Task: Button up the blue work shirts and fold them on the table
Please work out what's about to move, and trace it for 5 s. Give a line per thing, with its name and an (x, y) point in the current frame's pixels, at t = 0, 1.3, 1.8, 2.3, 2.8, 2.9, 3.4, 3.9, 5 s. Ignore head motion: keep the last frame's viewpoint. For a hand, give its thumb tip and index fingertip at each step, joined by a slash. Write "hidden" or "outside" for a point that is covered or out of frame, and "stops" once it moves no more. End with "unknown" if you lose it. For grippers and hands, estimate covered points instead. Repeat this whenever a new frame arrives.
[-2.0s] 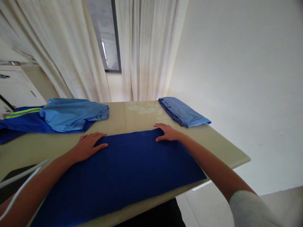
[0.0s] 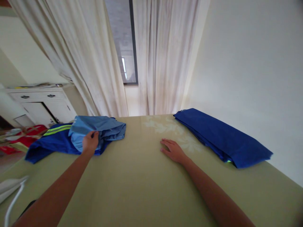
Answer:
light blue shirt with yellow stripes: (96, 131) (166, 193) (169, 172) (163, 160) (163, 159) (160, 159) (167, 172) (174, 185) (161, 174)
left hand: (100, 131)/(100, 132) (148, 141)/(148, 127) (148, 157)/(142, 146) (112, 123)/(111, 122) (142, 169)/(144, 165) (137, 165)/(136, 160) unknown
right hand: (162, 150)/(160, 143) (149, 157)/(146, 145) (193, 124)/(190, 126) (183, 128)/(180, 125) (179, 150)/(181, 149) (193, 212)/(181, 189) unknown

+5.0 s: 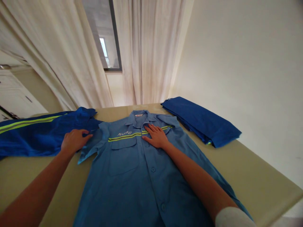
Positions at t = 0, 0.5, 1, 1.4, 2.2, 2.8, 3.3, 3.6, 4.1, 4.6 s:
light blue shirt with yellow stripes: (149, 163) (143, 162) (128, 156) (130, 152) (134, 152) (134, 159) stops
left hand: (95, 128)/(89, 132) (61, 116)/(57, 115) (129, 133)/(126, 126) (130, 134)/(126, 125) (135, 137)/(137, 128) (144, 143)/(145, 134) (127, 136)/(129, 131) (130, 134)/(132, 130) (131, 134)/(132, 134) (131, 132)/(132, 131)
right hand: (143, 137)/(145, 127) (136, 135)/(139, 126) (137, 125)/(138, 121) (159, 119)/(159, 118) (170, 109)/(169, 105) (144, 130)/(144, 122) (146, 127)/(145, 120) (142, 131)/(141, 127) (134, 139)/(134, 138) (134, 136)/(135, 136)

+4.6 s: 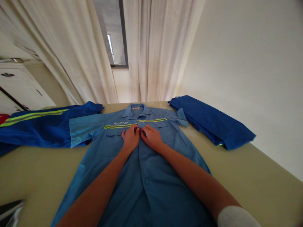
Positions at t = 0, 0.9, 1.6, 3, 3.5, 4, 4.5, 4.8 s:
light blue shirt with yellow stripes: (141, 155) (141, 155) (141, 163) (144, 194) (145, 207) (145, 201) (145, 199) (145, 203)
left hand: (138, 129)/(138, 128) (138, 128)/(139, 127) (143, 132)/(143, 138) (145, 157)/(145, 161) (157, 176)/(147, 175) (157, 171)/(148, 179) (156, 169)/(146, 177) (154, 167)/(148, 171)
right hand: (141, 132)/(141, 133) (142, 131)/(142, 132) (144, 156)/(144, 152) (147, 163)/(149, 160) (155, 220)/(154, 204) (151, 199)/(152, 196) (150, 192)/(153, 194) (150, 188)/(158, 187)

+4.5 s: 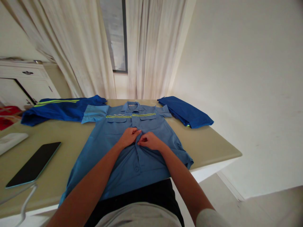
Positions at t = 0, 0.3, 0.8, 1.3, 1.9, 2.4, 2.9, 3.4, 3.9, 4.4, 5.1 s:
light blue shirt with yellow stripes: (134, 142) (134, 143) (133, 143) (133, 148) (134, 149) (134, 151) (135, 148) stops
left hand: (142, 131)/(136, 137) (141, 130)/(138, 134) (143, 152)/(144, 147) (150, 178)/(156, 164) (156, 191)/(161, 170) (154, 206)/(166, 190) (133, 121)/(135, 124) (135, 130)/(136, 130) stops
right hand: (138, 144)/(140, 146) (138, 141)/(143, 142) (146, 135)/(150, 138) (138, 168)/(141, 157) (151, 180)/(140, 181) (128, 137)/(136, 137) (139, 129)/(138, 129) stops

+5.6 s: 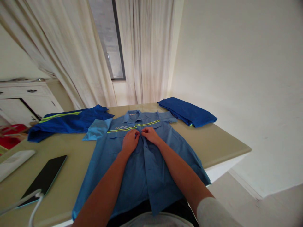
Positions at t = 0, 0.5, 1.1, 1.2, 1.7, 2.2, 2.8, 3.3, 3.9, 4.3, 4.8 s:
left hand: (138, 134)/(139, 135) (138, 135)/(140, 135) (137, 134)/(140, 133) (137, 134)/(139, 132) (138, 134)/(138, 132) (139, 137)/(139, 135) (141, 138)/(138, 131) (136, 131)/(137, 127) (142, 145)/(142, 145) (140, 145)/(142, 145) (141, 142)/(144, 139)
right hand: (142, 133)/(140, 134) (142, 134)/(140, 135) (141, 136)/(140, 135) (141, 137)/(140, 135) (139, 134)/(140, 135) (140, 133)/(140, 136) (142, 131)/(141, 131) (139, 146)/(142, 142) (145, 139)/(145, 141) (140, 148)/(143, 141) (144, 144)/(143, 143)

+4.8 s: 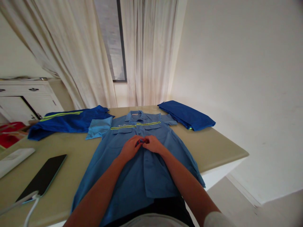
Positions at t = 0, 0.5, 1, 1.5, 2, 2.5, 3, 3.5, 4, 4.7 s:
left hand: (141, 143)/(144, 140) (141, 147)/(141, 147) (140, 146)/(141, 146) (140, 143)/(141, 145) (140, 143)/(141, 143) (141, 142)/(138, 140) (140, 145)/(141, 140) (139, 139)/(139, 140) (136, 143)/(139, 141) (144, 167)/(144, 164)
right hand: (143, 145)/(142, 144) (145, 142)/(146, 144) (144, 144)/(144, 146) (145, 144)/(142, 143) (144, 145)/(142, 144) (143, 145)/(142, 144) (141, 141)/(141, 142) (147, 138)/(144, 137) (140, 170)/(143, 162) (152, 156)/(152, 161)

